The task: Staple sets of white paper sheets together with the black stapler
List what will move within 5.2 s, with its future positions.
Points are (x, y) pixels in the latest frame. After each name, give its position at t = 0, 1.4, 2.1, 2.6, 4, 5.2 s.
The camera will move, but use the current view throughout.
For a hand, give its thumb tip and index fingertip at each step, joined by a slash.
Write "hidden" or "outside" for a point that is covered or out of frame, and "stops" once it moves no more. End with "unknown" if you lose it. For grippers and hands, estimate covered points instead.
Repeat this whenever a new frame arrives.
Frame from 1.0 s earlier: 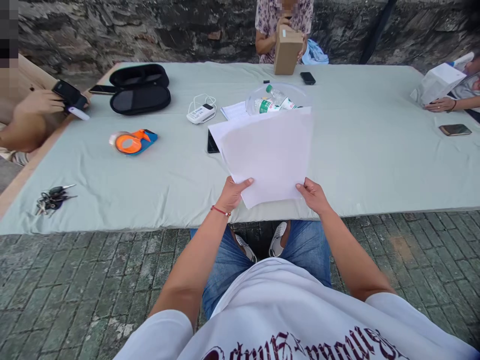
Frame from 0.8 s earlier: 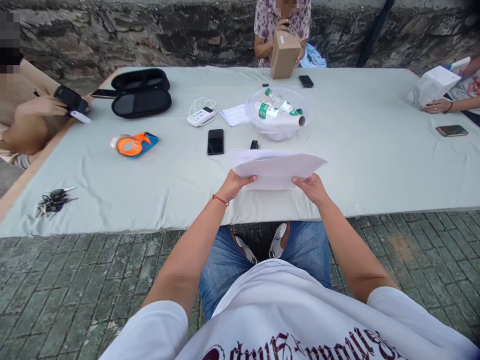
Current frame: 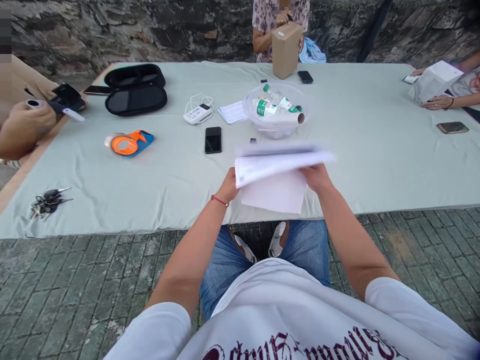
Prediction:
stack of white paper sheets: (277, 178) (272, 197) (271, 199) (280, 204) (273, 192) (270, 167)
right hand: (293, 166)/(291, 163) (288, 164)/(288, 156) (296, 156)/(288, 159) (294, 176)/(290, 177) (290, 169)/(288, 169) (295, 168)/(288, 165)

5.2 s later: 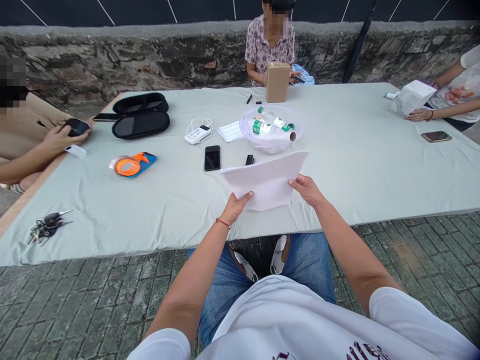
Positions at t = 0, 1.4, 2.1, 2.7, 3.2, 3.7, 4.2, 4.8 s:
stack of white paper sheets: (266, 181) (280, 207) (274, 206) (280, 210) (273, 209) stops
left hand: (254, 192)/(252, 187) (253, 209)/(253, 210) (245, 203)/(242, 193) (248, 184)/(250, 182) (265, 188)/(267, 187) (272, 191)/(274, 192) (272, 193)/(274, 194) (265, 192)/(267, 191)

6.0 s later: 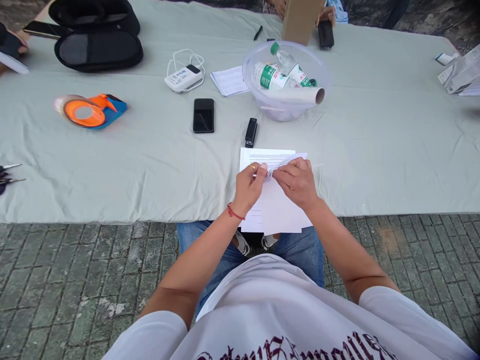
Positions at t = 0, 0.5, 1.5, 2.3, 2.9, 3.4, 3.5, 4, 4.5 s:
stack of white paper sheets: (277, 196) (276, 205) (280, 206) (278, 203) (277, 196) (281, 196) (282, 194) (283, 200) (296, 212)
left hand: (267, 166)/(268, 178) (266, 170)/(262, 178) (277, 167)/(281, 167) (277, 156)/(279, 149) (256, 187)/(251, 195) (262, 185)/(261, 184) (262, 186)/(260, 185) (273, 193)/(268, 188) (275, 203)/(272, 196)
right hand: (276, 174)/(271, 176) (272, 179)/(267, 180) (282, 172)/(279, 171) (284, 165)/(282, 164) (284, 155)/(283, 149) (323, 215)/(325, 225) (319, 218)/(320, 226) (317, 231)/(320, 237) (320, 225)/(319, 219)

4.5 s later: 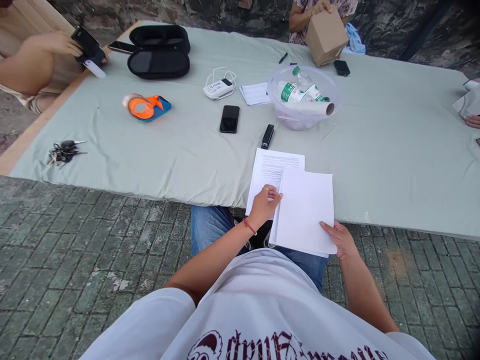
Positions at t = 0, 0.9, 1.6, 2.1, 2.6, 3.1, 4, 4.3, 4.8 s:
stack of white paper sheets: (299, 208) (291, 194) (297, 189) (293, 185) (285, 189) (285, 195) (286, 191) (284, 196) (293, 192)
left hand: (282, 196)/(279, 191) (253, 207)/(258, 200) (259, 214)/(264, 211) (256, 213)/(262, 214) (252, 214)/(256, 222) (266, 217)/(251, 222) (257, 207)/(261, 213) (262, 204)/(263, 212) (259, 207)/(253, 210)
right hand: (321, 224)/(320, 219) (315, 206)/(318, 212) (326, 218)/(329, 219) (324, 217)/(327, 217) (311, 222)/(314, 220) (309, 222)/(306, 222) (314, 222)/(314, 219) (309, 223)/(306, 219) (326, 221)/(328, 219)

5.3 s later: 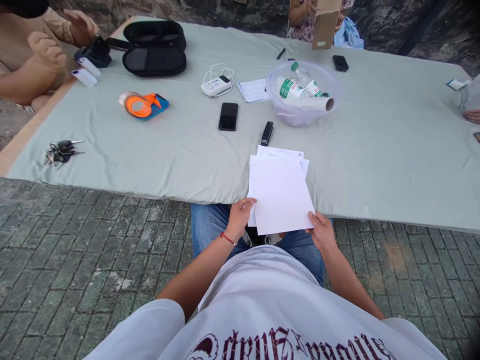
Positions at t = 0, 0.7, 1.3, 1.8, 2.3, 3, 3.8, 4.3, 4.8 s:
stack of white paper sheets: (280, 192) (282, 191) (285, 186) (280, 186) (288, 183) (277, 201) (294, 134) (285, 169) (283, 160)
left hand: (254, 202)/(255, 200) (263, 203)/(254, 206) (258, 197)/(252, 201) (262, 199)/(260, 193) (260, 192)/(258, 181) (253, 202)/(249, 209) (264, 156)/(261, 143) (266, 160)/(268, 151) (266, 167)/(264, 151)
right hand: (309, 212)/(305, 212) (312, 210)/(309, 214) (325, 210)/(324, 213) (304, 216)/(302, 219) (300, 208)/(297, 210) (293, 221)/(290, 219) (310, 171)/(308, 160) (307, 158)/(299, 149) (301, 162)/(297, 149)

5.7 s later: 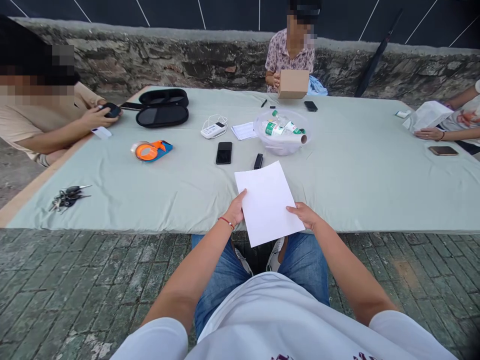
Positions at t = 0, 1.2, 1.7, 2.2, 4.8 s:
stack of white paper sheets: (269, 203) (275, 200) (273, 210) (272, 213) (271, 205)
left hand: (249, 190)/(255, 194) (256, 196)/(261, 196) (259, 191)/(261, 194) (261, 176)/(260, 183) (253, 184)/(254, 190)
right hand: (284, 208)/(282, 210) (276, 163)/(270, 160) (269, 170)/(267, 174) (261, 176)/(258, 179) (288, 182)/(285, 182)

